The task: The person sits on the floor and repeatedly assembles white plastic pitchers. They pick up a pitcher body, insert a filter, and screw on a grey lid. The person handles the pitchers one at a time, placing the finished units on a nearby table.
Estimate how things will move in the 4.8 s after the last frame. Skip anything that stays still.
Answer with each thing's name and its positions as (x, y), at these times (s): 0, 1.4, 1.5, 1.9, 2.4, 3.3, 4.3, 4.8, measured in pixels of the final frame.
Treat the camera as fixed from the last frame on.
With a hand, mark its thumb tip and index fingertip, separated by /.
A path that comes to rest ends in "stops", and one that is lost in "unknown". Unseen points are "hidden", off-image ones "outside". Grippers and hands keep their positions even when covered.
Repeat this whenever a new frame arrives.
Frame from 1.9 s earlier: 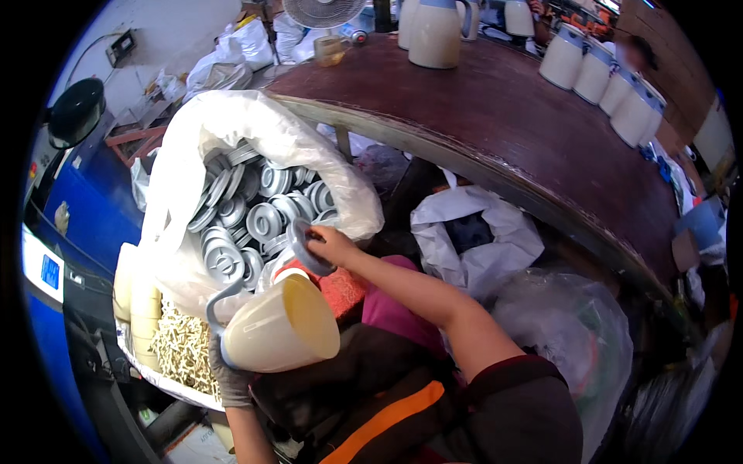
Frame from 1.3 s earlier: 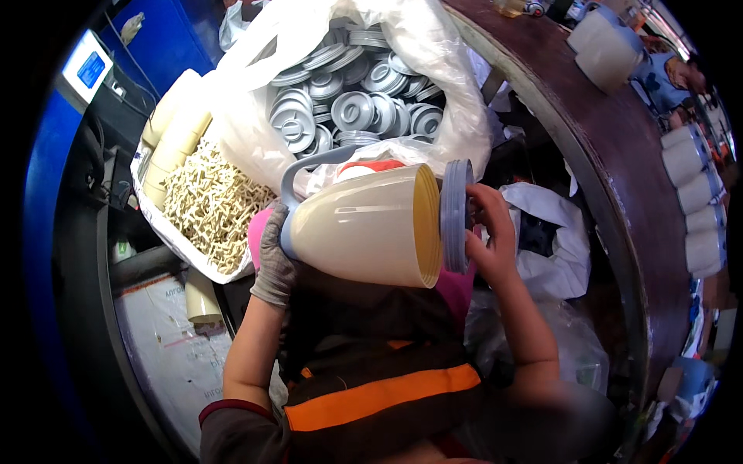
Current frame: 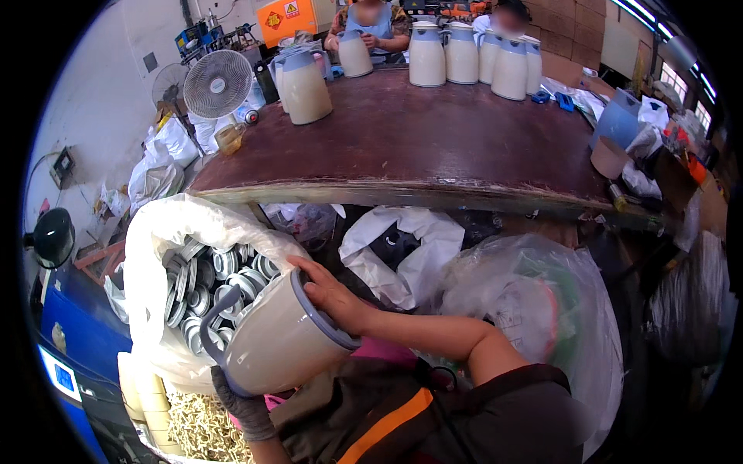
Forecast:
cream pitcher with grey handle: (282, 336) (317, 231) (355, 139) (368, 64) stops
cream pitcher body: outside outside outside outside outside (242, 406) (324, 419) (316, 413)
left hand: (211, 375)/(224, 353) (223, 379)/(227, 371) (252, 386)/(255, 379) (238, 450)/(237, 443) outside (233, 383)/(232, 374) (289, 399)/(292, 400) (235, 387)/(235, 378)
right hand: (307, 292)/(293, 260) (363, 229)/(343, 260) (379, 161)/(356, 185) (334, 156)/(338, 140) (309, 274)/(303, 268) (284, 422)/(236, 377) (308, 398)/(303, 392) (300, 390)/(306, 381)

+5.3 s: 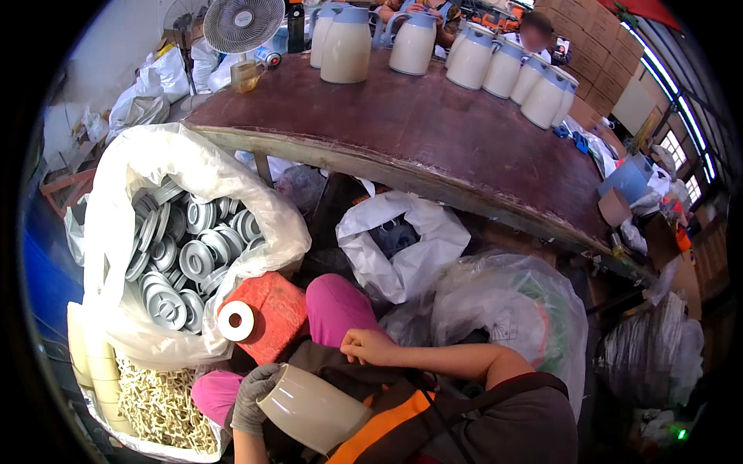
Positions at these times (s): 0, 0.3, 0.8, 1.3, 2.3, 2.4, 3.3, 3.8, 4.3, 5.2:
cream pitcher body: (313, 408) (304, 409) (306, 407) (305, 406) (318, 399) (317, 399) (282, 419) (289, 416) (299, 415) (319, 409)
grey spout top with handle: hidden hidden hidden (420, 320) (296, 344) (297, 343) (281, 346) (284, 357) (290, 372) (282, 369)
left hand: (273, 382)/(277, 369) (266, 384)/(274, 369) (267, 380)/(273, 369) (273, 375)/(279, 367) (278, 375)/(288, 362) (276, 376)/(286, 364) (236, 369)/(272, 351) (246, 379)/(277, 354) (274, 389)/(286, 363) (282, 388)/(286, 360)
right hand: (344, 347)/(346, 348) (420, 348)/(433, 353) (453, 391)/(458, 384) (427, 330)/(432, 315) (327, 346)/(317, 338) (329, 342)/(319, 335) (299, 325)/(295, 327) (300, 337)/(294, 335) (307, 347)/(300, 344) (299, 349)/(307, 356)

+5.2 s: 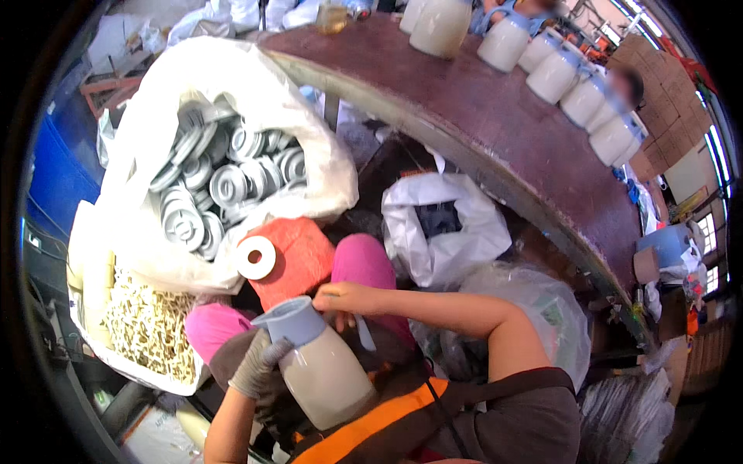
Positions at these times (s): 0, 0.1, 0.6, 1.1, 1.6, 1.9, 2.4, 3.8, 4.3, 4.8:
cream pitcher body: (327, 377) (328, 378) (346, 373) (275, 268) (289, 269) (290, 263) (289, 265) (317, 331) (292, 308) (303, 337)
grey spout top with handle: (293, 321) (297, 322) (338, 314) (291, 222) (294, 231) (269, 226) (300, 232) (254, 298) (239, 296) (242, 316)
white ring-shaped tapping tool: (255, 256) (255, 256) (269, 252) (194, 238) (268, 210) (248, 167) (286, 205) (256, 261) stops
grey round screw lid: hidden hidden hidden hidden hidden hidden hidden hidden (194, 222) (272, 228)
left hand: (291, 343)/(300, 313) (296, 346)/(305, 314) (283, 257)/(266, 231) (207, 227)/(188, 211) (287, 223)/(275, 185) (259, 190)/(246, 159) (296, 217)/(282, 182) (276, 286)/(282, 291) (268, 282)/(277, 301) (268, 302)/(279, 301)
right hand: (316, 306)/(321, 314) (321, 303)/(324, 320) (370, 295)/(374, 313) (337, 229)/(331, 223) (317, 245)/(324, 231) (321, 246)/(329, 230) (320, 245)/(327, 231) (305, 256)/(312, 264) (195, 219)/(206, 205) (284, 231)/(279, 214)

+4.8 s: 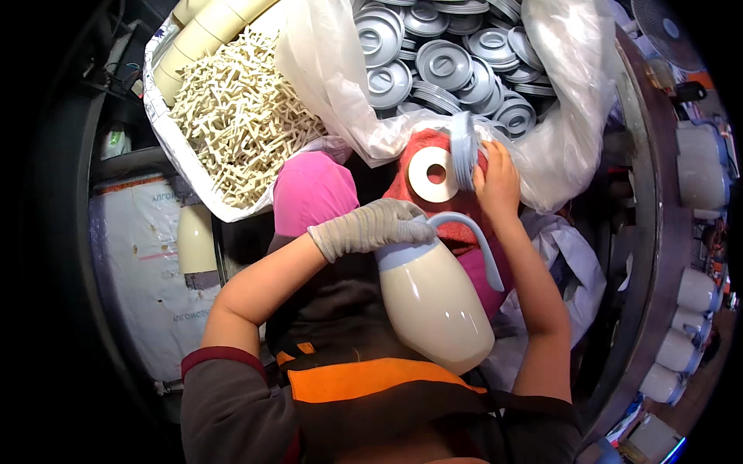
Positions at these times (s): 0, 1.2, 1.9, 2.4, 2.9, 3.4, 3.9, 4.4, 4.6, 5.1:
cream pitcher body: (435, 307) (403, 223) (436, 254) (410, 220) (443, 261) (647, 345) (719, 329) (719, 329) (719, 329) hidden
grey spout top with handle: (409, 244) (312, 239) (343, 240) (323, 232) (380, 271) hidden hidden hidden hidden hidden
grey round screw lid: (464, 151) (505, 261) (526, 301) (507, 261) hidden hidden hidden hidden hidden hidden
cream pitcher body: (195, 239) (195, 239) (195, 239) (195, 239) (195, 239) (195, 239) (195, 239) (197, 231) (183, 236) (345, 207)
left hand: (428, 236)/(425, 233) (304, 189)/(332, 181) (328, 195)/(353, 185) (324, 180)/(347, 176) (402, 223)/(411, 201) (443, 210)/(448, 207) (241, 183)/(244, 175) (188, 234)/(195, 235) (162, 223)/(173, 214) (234, 197)/(284, 163)
right hand: (473, 166)/(484, 148) (490, 291)/(520, 228) (583, 253)/(552, 196) (503, 314)/(533, 243) (550, 275)/(540, 253) (639, 444)/(637, 420) (684, 313)/(693, 319) (554, 271)/(573, 250) (531, 262)/(538, 241) (416, 309)/(476, 221)

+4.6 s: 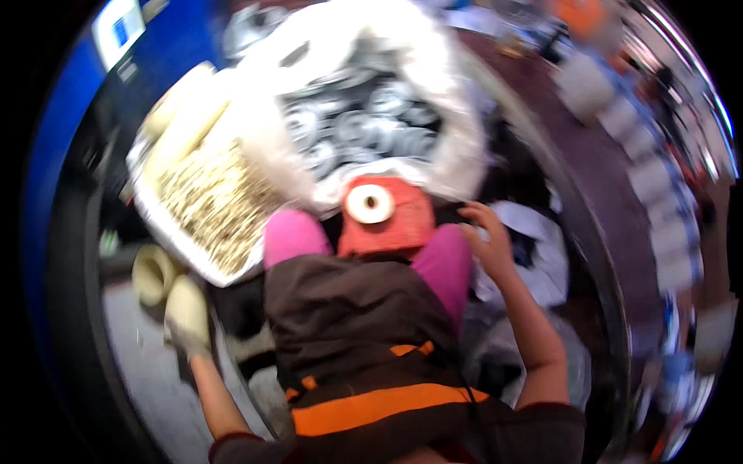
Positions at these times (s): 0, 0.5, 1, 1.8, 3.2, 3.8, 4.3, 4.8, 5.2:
cream pitcher body: (186, 311) (317, 223) (401, 317) (430, 304) (415, 314) (387, 314) (383, 316) (386, 324) (393, 331)
grey spout top with handle: hidden hidden hidden hidden (456, 265) (426, 227) (408, 251) (403, 267) (407, 275)
left hand: (165, 301)/(173, 297) (239, 225)/(267, 206) (389, 302)/(388, 276) (373, 246)/(391, 253) (423, 274)/(435, 271) (384, 263)/(398, 260) (363, 243)/(394, 259) (384, 267)/(400, 264) (399, 277)/(407, 267)
right hand: (466, 229)/(465, 213) (378, 270)/(399, 203) (417, 305)/(396, 254) (505, 268)/(494, 265) (456, 225)/(440, 214) (447, 253)/(459, 218) (440, 250)/(427, 243) (433, 267)/(426, 250) (435, 276)/(426, 256)

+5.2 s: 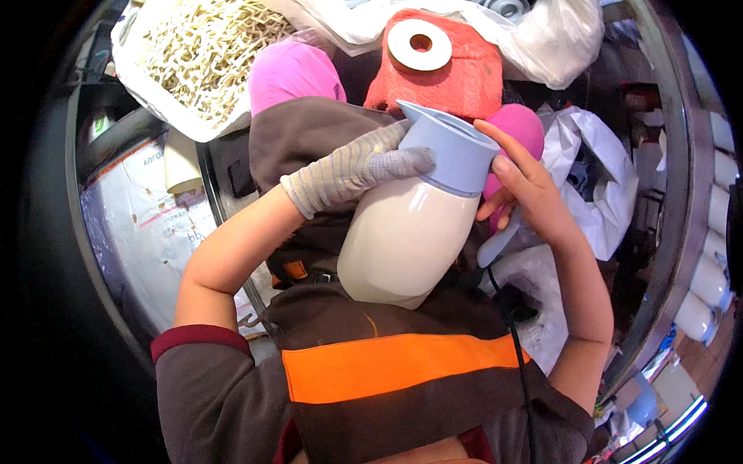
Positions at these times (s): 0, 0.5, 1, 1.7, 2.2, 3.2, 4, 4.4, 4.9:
white ring-shaped tapping tool: (419, 45) (435, 41) outside outside (515, 19) hidden hidden hidden hidden
cream pitcher body: (406, 238) (422, 227) (473, 120) (456, 80) (451, 84) (444, 120) (357, 31) (355, 26) (392, 80)
grey spout top with handle: (448, 151) (471, 153) (534, 44) (462, 29) (488, 57) (427, 42) (242, 37) (245, 53) (288, 66)
grey round screw lid: hidden hidden hidden hidden hidden hidden (474, 41) (488, 41) (532, 96)
left hand: (436, 154)/(450, 137) (453, 58)/(441, 23) outside (555, 29)/outside (530, 53)/(560, 3) (439, 36)/(429, 36) (222, 38)/(260, 22) (227, 38)/(256, 26) (266, 45)/(303, 36)
right hand: (491, 166)/(482, 130) (507, 189)/(504, 140) (573, 95)/(578, 48) (508, 84)/(525, 81) (498, 93)/(520, 88) (501, 70)/(493, 77) (468, 68)/(482, 58) (493, 43)/(504, 25) (515, 131)/(553, 64)

